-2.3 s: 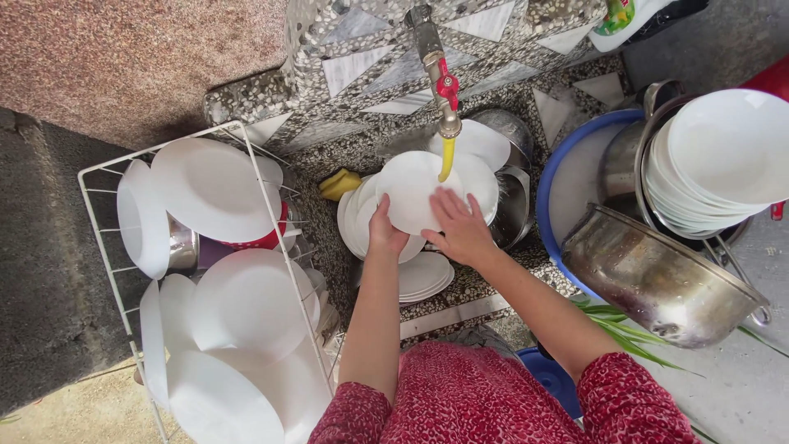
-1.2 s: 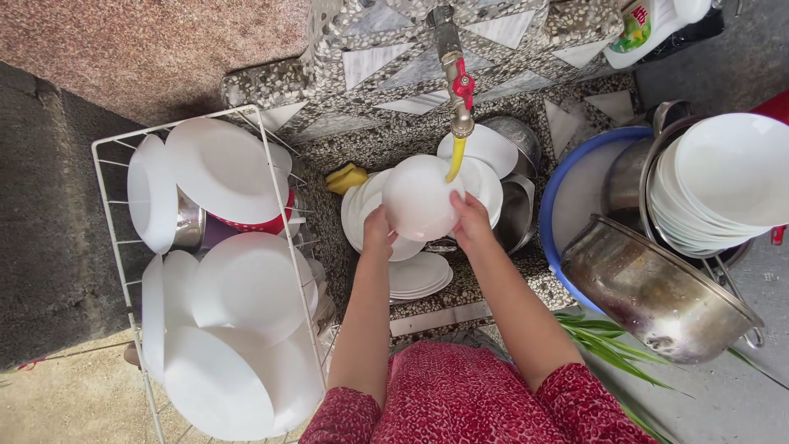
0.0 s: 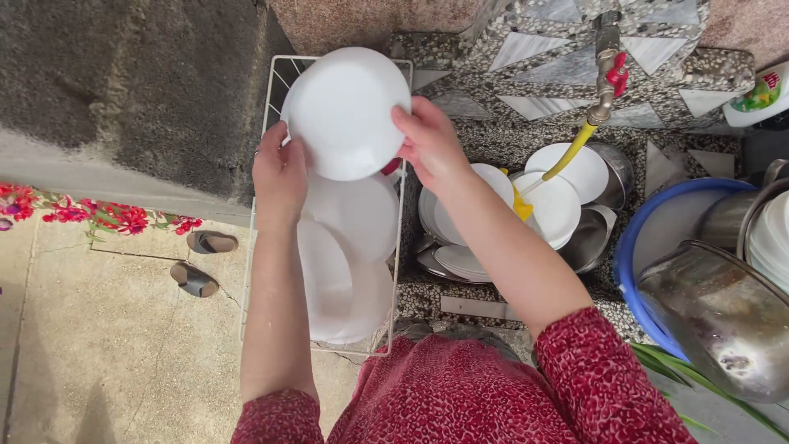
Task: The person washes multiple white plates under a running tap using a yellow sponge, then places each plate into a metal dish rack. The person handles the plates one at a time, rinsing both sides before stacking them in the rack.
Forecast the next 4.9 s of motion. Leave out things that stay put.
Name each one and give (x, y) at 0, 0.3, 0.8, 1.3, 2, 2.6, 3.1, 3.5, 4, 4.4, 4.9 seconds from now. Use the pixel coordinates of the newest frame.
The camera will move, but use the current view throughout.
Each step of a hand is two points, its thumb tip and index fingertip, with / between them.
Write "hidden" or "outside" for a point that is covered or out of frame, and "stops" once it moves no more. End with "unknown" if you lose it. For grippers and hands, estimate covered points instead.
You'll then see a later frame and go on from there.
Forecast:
small white plate: (346, 113) (311, 102) stops
small white plate: (465, 259) (465, 259) (465, 259) (465, 259) (472, 263) (478, 234) (517, 187) (512, 201) (501, 199) (481, 205) (509, 206)
left hand: (293, 144)/(283, 125) (287, 165)/(286, 143) (319, 156)/(306, 135) (489, 222)/(493, 205) (499, 243)/(504, 234) (484, 217)/(489, 210) (479, 181)/(464, 183) (490, 171)/(508, 180) (470, 176)/(492, 181) (465, 179)/(454, 197) (499, 183)/(508, 187)
right hand: (394, 110)/(393, 105) (325, 81)/(329, 86) (349, 105)/(346, 101) (477, 279)/(475, 272) (488, 275)/(496, 280) (518, 222)/(509, 218) (550, 216)/(550, 208) (554, 189)/(567, 182) (506, 198)/(513, 173) (517, 187)/(510, 183) (518, 194)/(540, 178)

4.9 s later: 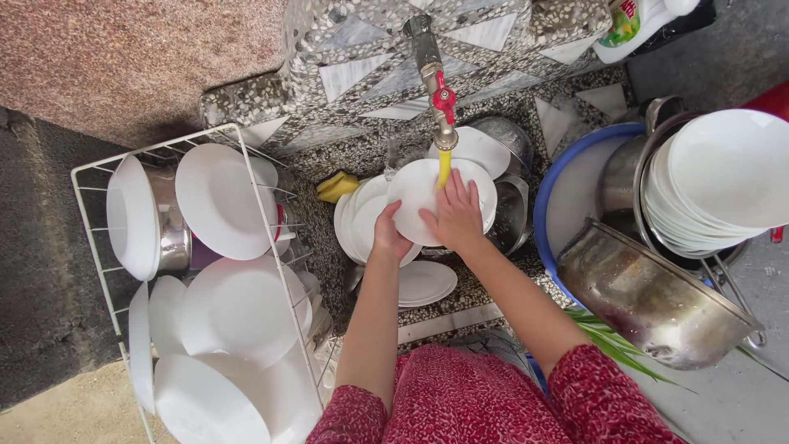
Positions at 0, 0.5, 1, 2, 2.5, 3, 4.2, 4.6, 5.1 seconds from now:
small white plate: (428, 202) (416, 194) (406, 203) (416, 199) (186, 218) (196, 192) (184, 190) stops
small white plate: (374, 227) (374, 227) (374, 227) (374, 227) (374, 227) (374, 227) (411, 198) (419, 198) (418, 212)
left hand: (401, 198)/(413, 195) (368, 182)/(401, 179) (363, 192)/(387, 191) (395, 205)/(392, 192) (163, 280)/(140, 256) (155, 212)/(145, 189) (394, 223)/(393, 203) (452, 192)/(450, 169) (377, 193)/(395, 198)
right hand: (420, 210)/(438, 180) (417, 223)/(425, 192) (391, 243)/(382, 222) (445, 207)/(435, 210) (415, 216)/(405, 211) (410, 244)/(406, 234) (443, 198)/(441, 194) (459, 204)/(455, 201) (456, 187)/(453, 188)

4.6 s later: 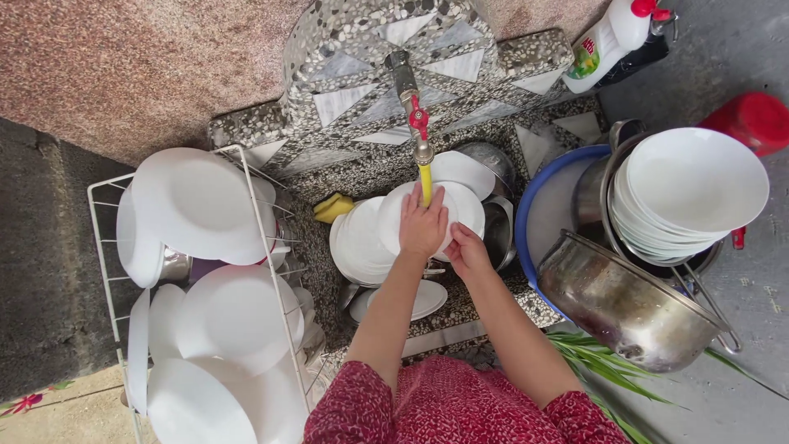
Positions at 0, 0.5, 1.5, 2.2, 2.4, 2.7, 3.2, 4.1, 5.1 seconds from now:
small white plate: (415, 218) (414, 230) (376, 235) (415, 216) (428, 219) (414, 212) (431, 224) (423, 216) (181, 210)
left hand: (445, 209)/(442, 188) (374, 210)/(392, 216) (330, 237)/(354, 228) (388, 220)/(392, 213) (396, 215)/(410, 210) (366, 213)/(392, 208) (379, 216)/(408, 213) (393, 238)/(386, 234) (159, 295)/(152, 285)
right hand: (453, 222)/(450, 220) (450, 207)/(447, 208) (391, 214)/(399, 195) (411, 239)/(428, 210) (397, 227)/(410, 196) (396, 265)/(389, 236) (394, 232)/(397, 200) (458, 211)/(455, 211) (414, 237)/(408, 236)

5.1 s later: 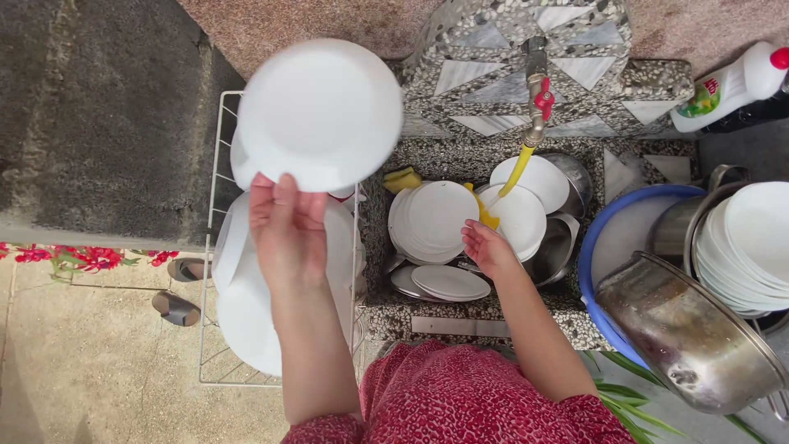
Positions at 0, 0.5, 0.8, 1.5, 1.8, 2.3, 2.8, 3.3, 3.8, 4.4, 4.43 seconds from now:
small white plate: (319, 115) (247, 129) (244, 131) (255, 138) stops
small white plate: (443, 215) (443, 215) (443, 215) (443, 215) (443, 215) (457, 218) (464, 215) (487, 187) (527, 200) (479, 196) (478, 196)
left hand: (283, 180)/(278, 170) (232, 161)/(237, 158) (236, 160)/(242, 156) (290, 180)/(282, 159) (383, 190)/(374, 176) (434, 205)/(426, 194) (425, 211)/(421, 201) (431, 197)/(420, 199) (470, 196)/(490, 202) (418, 203)/(438, 204) (418, 204)/(437, 207)
right hand: (474, 223)/(468, 221) (471, 224)/(467, 221) (453, 240)/(452, 235) (462, 244)/(459, 235) (455, 257)/(453, 258) (446, 253)/(445, 260) (434, 236)/(438, 238) (510, 214)/(506, 206) (491, 189)/(506, 181) (486, 200)/(485, 194) (483, 203)/(481, 196)

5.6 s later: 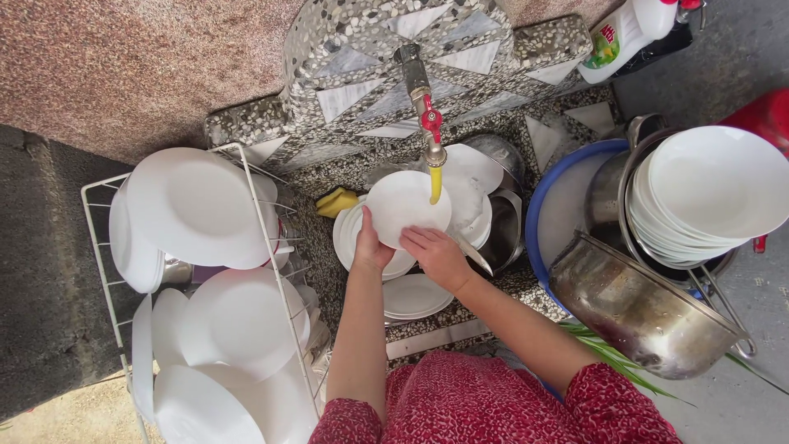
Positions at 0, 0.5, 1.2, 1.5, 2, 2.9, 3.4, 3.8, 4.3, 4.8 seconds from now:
small white plate: (408, 210) (418, 208) (408, 217) (341, 227) (220, 332) (242, 332) stops
small white plate: (415, 295) (415, 295) (415, 295) (415, 295) (412, 297) (405, 300) (409, 296) (408, 292) (409, 239) (428, 210)
left hand: (364, 204)/(390, 202) (388, 224)/(386, 224) (390, 230)/(389, 222) (302, 286)/(309, 271) (181, 396)/(187, 380) (202, 360)/(175, 349) (304, 345)/(297, 333) (382, 280)/(384, 273) (357, 247)/(350, 239) (383, 209)/(398, 208)
right hand: (409, 248)/(395, 236) (449, 206)/(449, 202) (428, 229)/(420, 231) (378, 232)/(371, 220) (283, 319)/(275, 299) (405, 316)/(406, 314) (413, 310)/(409, 310) (409, 306)/(411, 303) (445, 222)/(433, 217) (459, 189)/(458, 187)

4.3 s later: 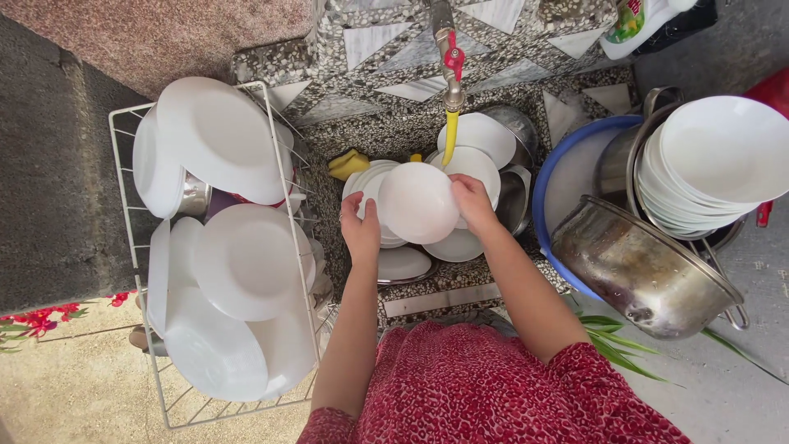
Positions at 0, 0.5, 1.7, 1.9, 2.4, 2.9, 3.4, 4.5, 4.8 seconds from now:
small white plate: (418, 202) (438, 179) (416, 182) (429, 179) (421, 173) (428, 189) (439, 186) (221, 265) (236, 264)
left hand: (368, 200)/(361, 194) (394, 172)/(409, 174) (397, 180)/(406, 181) (406, 175)/(418, 174) (382, 164)/(409, 163) (393, 178)/(417, 184) (406, 188)/(399, 198) (191, 312)/(200, 301) (203, 295)/(213, 290)
right hand: (454, 186)/(443, 180) (471, 157)/(471, 156) (414, 211)/(400, 196) (424, 193)/(446, 162) (417, 226)/(412, 196) (398, 221)/(392, 195) (473, 182)/(476, 174) (295, 246)/(279, 230) (328, 227)/(311, 215)

